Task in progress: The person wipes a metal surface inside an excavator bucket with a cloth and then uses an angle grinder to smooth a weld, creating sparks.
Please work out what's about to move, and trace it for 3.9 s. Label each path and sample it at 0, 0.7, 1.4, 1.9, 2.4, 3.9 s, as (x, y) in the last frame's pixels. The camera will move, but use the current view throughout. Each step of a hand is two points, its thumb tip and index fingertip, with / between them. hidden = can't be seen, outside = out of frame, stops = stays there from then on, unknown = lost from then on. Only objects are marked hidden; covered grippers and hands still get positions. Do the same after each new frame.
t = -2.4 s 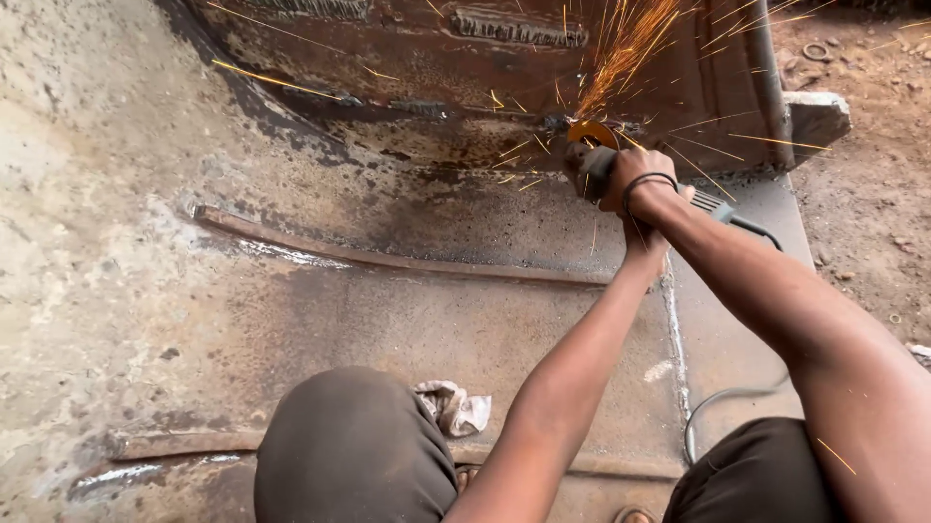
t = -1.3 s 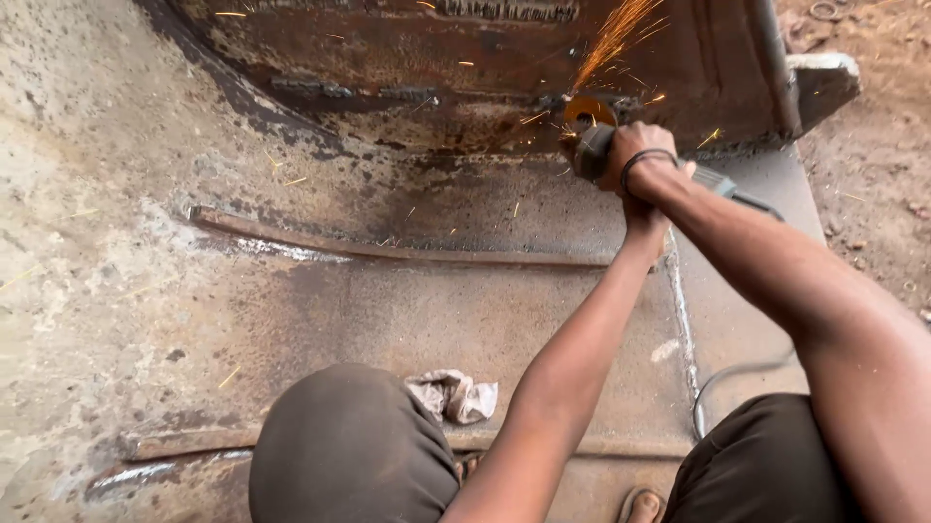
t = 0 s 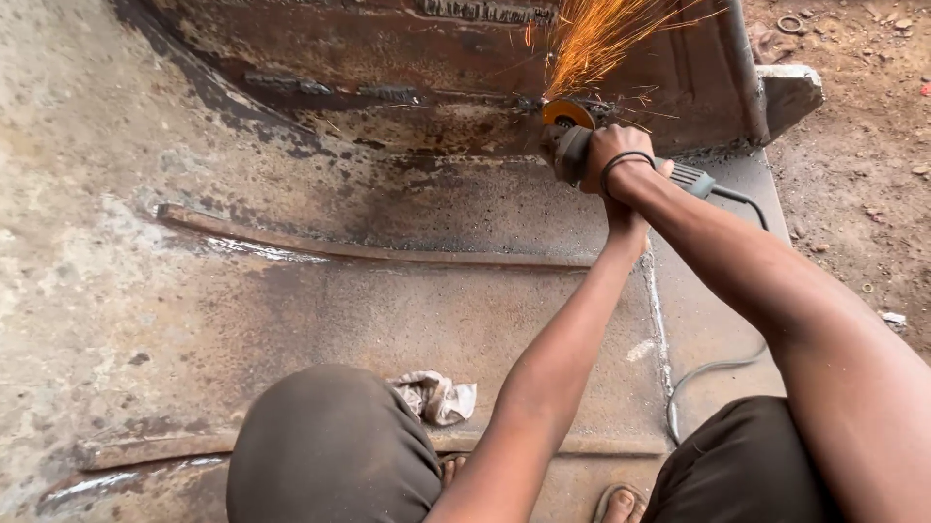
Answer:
angle grinder with orange disc: (602, 157) (569, 151) (586, 148) (592, 149) (604, 158) (536, 186)
left hand: (671, 163)/(644, 152) (640, 156)/(608, 144) (654, 153)/(638, 148) (659, 151)/(628, 142) (666, 181)/(638, 163) (532, 171)/(531, 174)
right hand: (589, 179)/(606, 158) (564, 177)/(573, 155) (575, 173)/(593, 150) (579, 173)/(596, 151) (592, 186)/(613, 154) (536, 170)/(547, 175)

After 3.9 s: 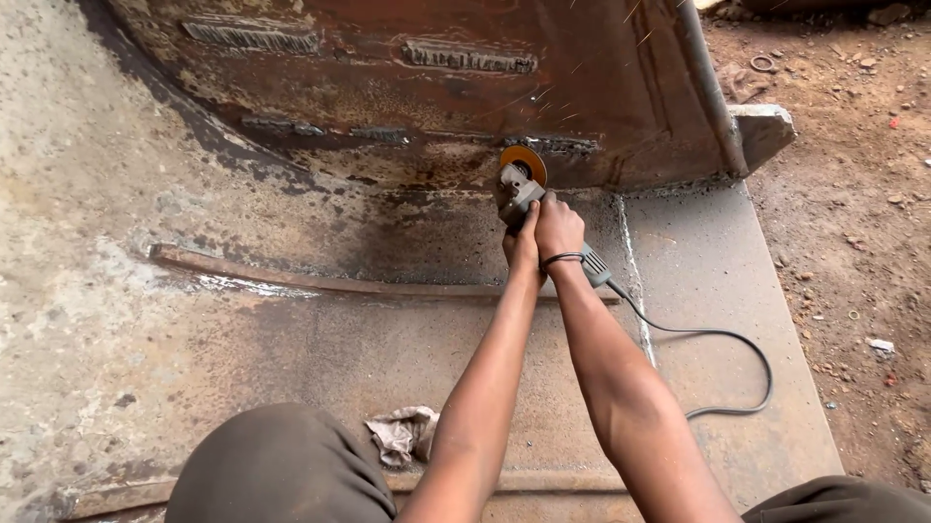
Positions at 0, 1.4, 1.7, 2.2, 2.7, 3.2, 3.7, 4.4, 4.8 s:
angle grinder with orange disc: (538, 218) (539, 213) (537, 194) (460, 210) (442, 198) (450, 193) (448, 190) (450, 186) (458, 186)
left hand: (534, 205)/(532, 207) (553, 220)/(556, 217) (535, 236)/(532, 202) (436, 238)/(440, 196) (400, 222)/(408, 191) (406, 214)/(419, 178) (403, 212)/(419, 172) (405, 212)/(420, 173) (415, 207)/(430, 168)
right hand: (538, 203)/(548, 208) (526, 220)/(550, 210) (520, 197)/(526, 197) (472, 185)/(465, 183) (447, 176)/(442, 174) (458, 168)/(449, 166) (455, 166)/(448, 167) (460, 164)/(451, 160) (472, 160)/(460, 155)

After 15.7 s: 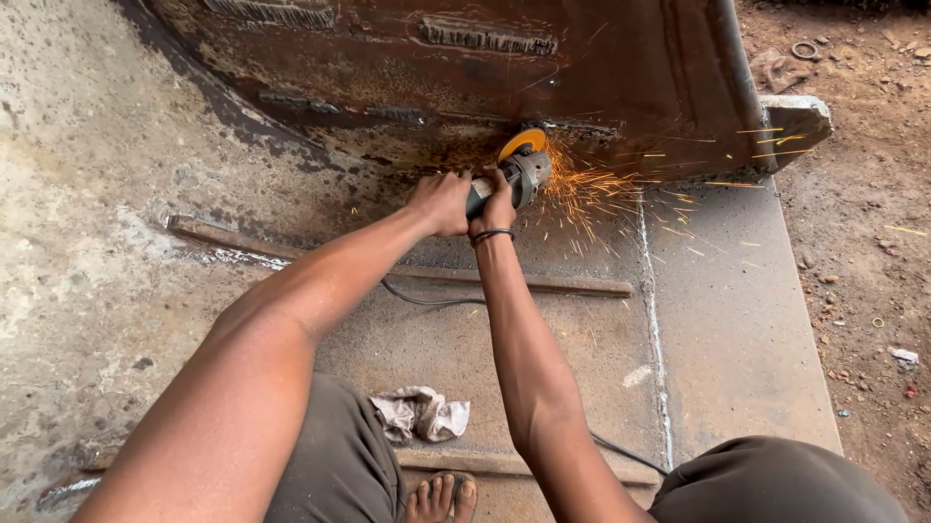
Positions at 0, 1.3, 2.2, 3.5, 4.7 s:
right hand: (490, 167)/(485, 168) (493, 167)/(491, 172) (474, 172)/(473, 179) (481, 172)/(476, 176) (472, 173)/(472, 179)

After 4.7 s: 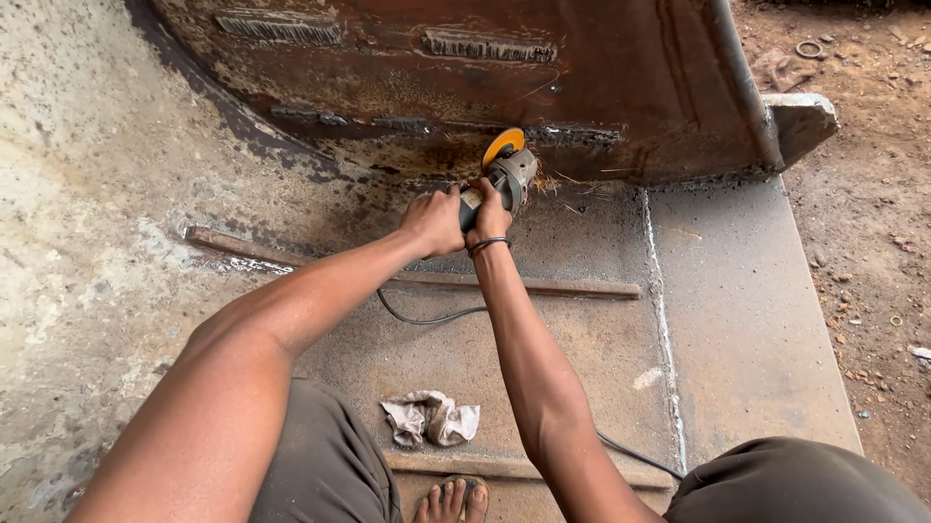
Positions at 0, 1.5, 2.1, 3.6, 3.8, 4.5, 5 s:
angle grinder with orange disc: (477, 202) (488, 221) (506, 218) stops
left hand: (450, 239)/(446, 192) (490, 261)/(467, 228) (513, 268)/(495, 228) (514, 267)/(485, 222) stops
right hand: (476, 180)/(477, 186) (485, 195)/(482, 194) (493, 199)/(497, 208) stops

